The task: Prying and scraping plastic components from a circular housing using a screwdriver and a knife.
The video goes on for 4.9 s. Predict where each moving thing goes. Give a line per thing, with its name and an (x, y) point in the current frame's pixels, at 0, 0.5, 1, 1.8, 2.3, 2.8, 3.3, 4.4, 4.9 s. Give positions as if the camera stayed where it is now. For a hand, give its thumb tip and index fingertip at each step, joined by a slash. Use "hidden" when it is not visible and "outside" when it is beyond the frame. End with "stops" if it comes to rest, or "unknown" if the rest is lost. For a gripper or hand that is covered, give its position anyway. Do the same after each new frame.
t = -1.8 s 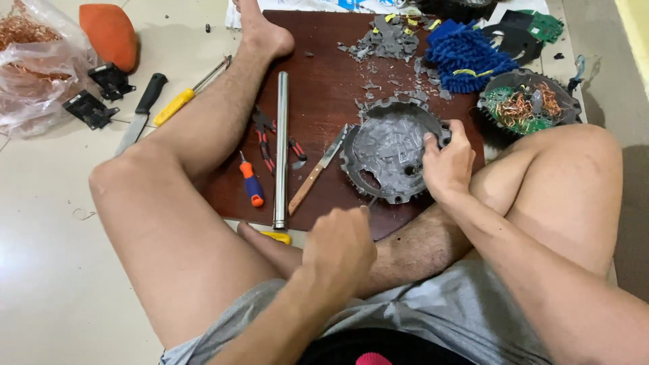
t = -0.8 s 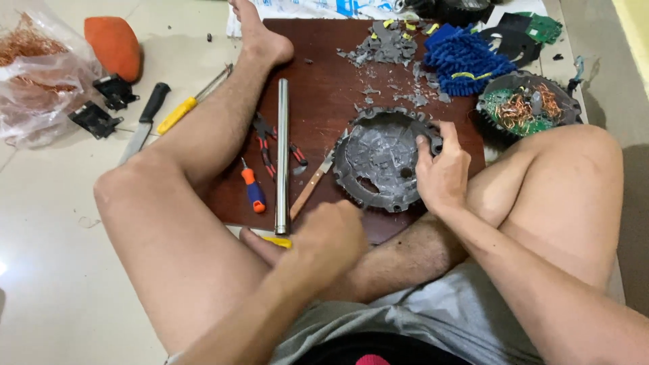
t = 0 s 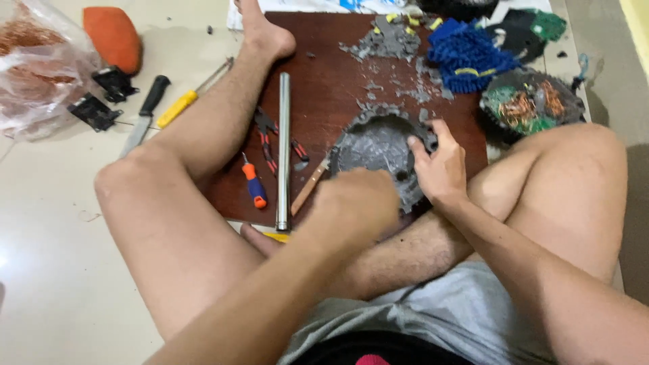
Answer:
left hand: (378, 201)/(371, 206) (358, 230)/(360, 236) (386, 238)/(382, 232) (422, 223)/(425, 222) (378, 217)/(390, 217) (409, 242)/(411, 243) (410, 220)/(401, 218) (398, 211)/(395, 207) (397, 191)/(400, 190)
right hand: (413, 143)/(422, 126) (417, 145)/(428, 132) (410, 148)/(420, 138) (415, 148)/(429, 144) (425, 120)/(429, 134) (419, 127)/(430, 150) (428, 130)/(432, 154) (438, 131)/(434, 146) (437, 132)/(432, 142)

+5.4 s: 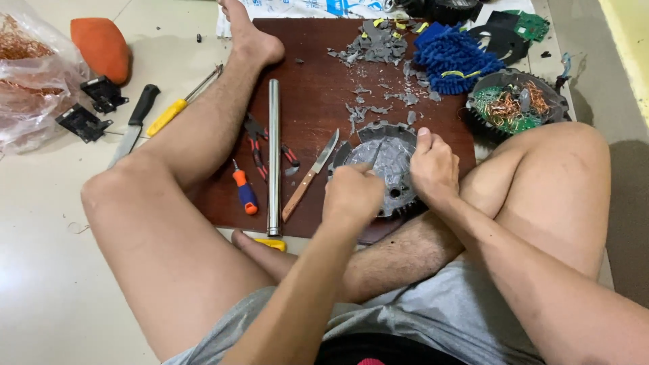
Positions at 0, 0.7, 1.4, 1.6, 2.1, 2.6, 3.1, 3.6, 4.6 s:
long screwdriver with dark blue handle: (370, 167) (342, 152) (351, 170) (354, 176) (361, 190) (348, 207) (336, 196) (335, 197) hidden
left hand: (366, 175)/(372, 170) (329, 155)/(335, 154) (352, 163)/(361, 165) (368, 206)/(374, 204) (347, 215)/(353, 208) (346, 231)/(342, 223) (327, 212)/(337, 210) (323, 211)/(333, 207) (348, 213)/(348, 207)
right hand: (424, 129)/(423, 138) (419, 137)/(410, 146) (416, 139)/(408, 148) (416, 135)/(409, 144) (413, 133)/(408, 143) (431, 127)/(429, 138) (424, 129)/(423, 137) (422, 129)/(421, 135) (429, 133)/(433, 136)

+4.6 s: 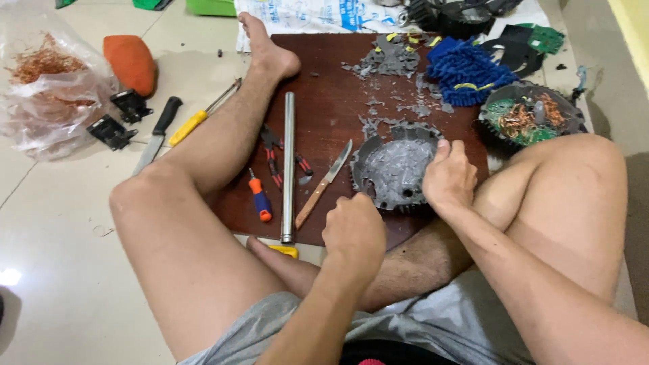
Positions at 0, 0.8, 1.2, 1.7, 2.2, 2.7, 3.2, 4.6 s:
long screwdriver with dark blue handle: hidden hidden hidden hidden hidden hidden (351, 199) (375, 215)
left hand: (363, 220)/(363, 214) (358, 222)/(358, 216) (352, 216)/(354, 215) (363, 198)/(363, 196) (348, 213)/(344, 215) (338, 214)/(348, 212) (342, 226)/(346, 212) (371, 230)/(370, 222)

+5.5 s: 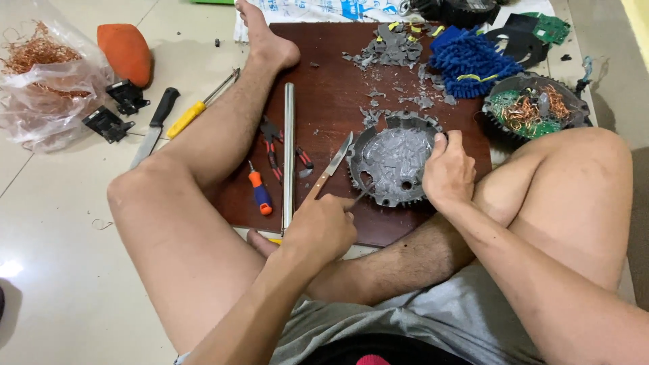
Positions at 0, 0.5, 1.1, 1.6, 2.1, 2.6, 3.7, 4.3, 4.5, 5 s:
round gray finned housing: (396, 158) (399, 162) (401, 159) (399, 157) (399, 157) (398, 161) (419, 65) (445, 76) (424, 123) (442, 126)
long screwdriver with dark blue handle: (358, 199) (368, 205) (374, 195) (364, 199) (374, 199) hidden (319, 203) (349, 189) (371, 183) (319, 165)
left hand: (347, 217)/(353, 211) (364, 225)/(365, 215) (367, 208)/(371, 205) (354, 213)/(358, 215) (370, 219)/(366, 207) (375, 230)/(373, 226) (316, 221)/(321, 192) (348, 207)/(351, 182) (371, 199)/(372, 178) (311, 196)/(315, 177)
right hand: (440, 137)/(442, 137) (441, 138)/(443, 139) (446, 138)/(449, 139) (443, 137)/(446, 137) (444, 135)/(448, 133) (441, 142)/(445, 136) (434, 91)/(445, 59) (462, 75)/(483, 75) (457, 125)/(460, 124) (467, 127)/(482, 127)

